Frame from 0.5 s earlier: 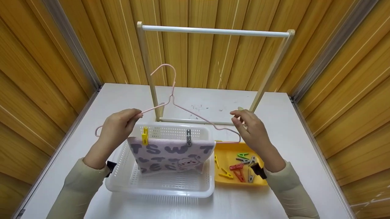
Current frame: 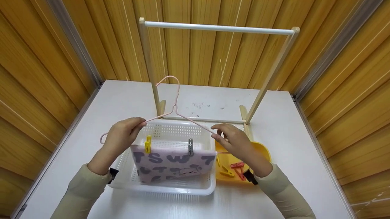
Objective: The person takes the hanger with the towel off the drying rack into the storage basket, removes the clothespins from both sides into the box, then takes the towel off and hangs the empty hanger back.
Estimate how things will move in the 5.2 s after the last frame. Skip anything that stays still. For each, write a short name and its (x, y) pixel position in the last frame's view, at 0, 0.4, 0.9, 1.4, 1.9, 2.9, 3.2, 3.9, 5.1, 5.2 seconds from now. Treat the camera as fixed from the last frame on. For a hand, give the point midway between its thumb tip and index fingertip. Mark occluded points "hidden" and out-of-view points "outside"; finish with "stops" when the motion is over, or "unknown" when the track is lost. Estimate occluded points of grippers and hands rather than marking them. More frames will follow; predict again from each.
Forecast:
pink wire hanger: (175, 111) (174, 117) (174, 121) (175, 120) (173, 121) stops
left hand: (149, 127) (149, 132) (151, 136) (154, 134) (153, 135) (155, 131) (155, 133) (158, 138) (158, 144) (159, 144)
right hand: (216, 135) (212, 138) (211, 143) (212, 145) (211, 145) (209, 144) (209, 144) (208, 144) (225, 145) (226, 146)

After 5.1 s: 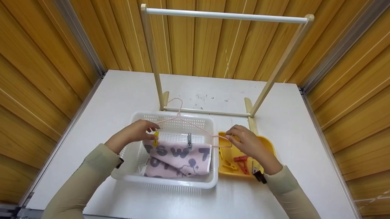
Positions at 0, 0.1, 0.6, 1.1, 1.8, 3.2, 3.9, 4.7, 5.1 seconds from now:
yellow clothespin: (156, 139) (156, 139) (156, 138) (156, 138) (155, 133) (177, 127) (185, 126) (188, 124) (197, 124)
left hand: (161, 136) (162, 137) (162, 138) (160, 137) (159, 131) (179, 131) (186, 131) (191, 127) (189, 124)
right hand: (229, 139) (230, 140) (234, 140) (238, 139) (236, 134) (199, 128) (190, 130) (191, 127) (201, 128)

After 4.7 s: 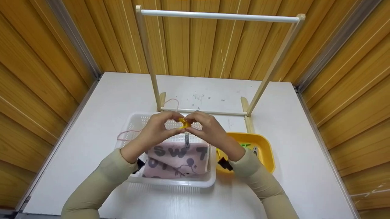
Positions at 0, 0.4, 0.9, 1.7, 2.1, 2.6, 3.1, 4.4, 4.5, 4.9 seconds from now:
yellow clothespin: (185, 123) (194, 123) (221, 124) (237, 137) (234, 139) hidden hidden (228, 149) stops
left hand: (188, 127) (186, 124) (182, 121) (180, 124) (181, 126) (182, 130) (181, 131) (184, 131) (184, 132) (189, 135)
right hand: (188, 127) (198, 127) (225, 127) (240, 140) (237, 142) (228, 145) (225, 145) (231, 145) (232, 144) (233, 136)

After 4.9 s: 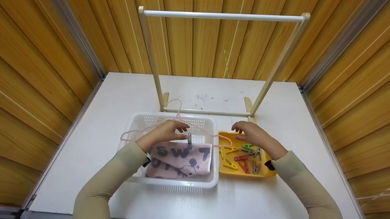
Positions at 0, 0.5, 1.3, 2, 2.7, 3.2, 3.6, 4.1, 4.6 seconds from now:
gray clothespin: (190, 141) (190, 140) (191, 137) (199, 129) (212, 131) (213, 131) (213, 130) (233, 128) (238, 133)
left hand: (192, 135) (196, 139) (195, 135) (201, 132) (214, 133) (216, 132) (216, 131) (199, 128) (190, 131)
right hand: (236, 136) (233, 136) (230, 134) (225, 133) (217, 133) (216, 133) (216, 132) (235, 134) (242, 138)

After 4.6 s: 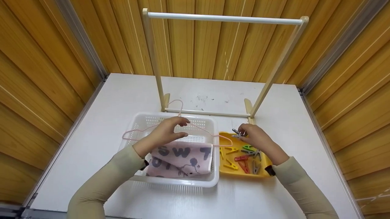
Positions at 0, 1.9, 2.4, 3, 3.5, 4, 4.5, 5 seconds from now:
gray clothespin: (238, 133) hidden (241, 149) (241, 149) hidden hidden hidden hidden
left hand: (191, 131) (181, 142) stops
right hand: (242, 138) (244, 148) (243, 138) (222, 130) (206, 131) (202, 130) stops

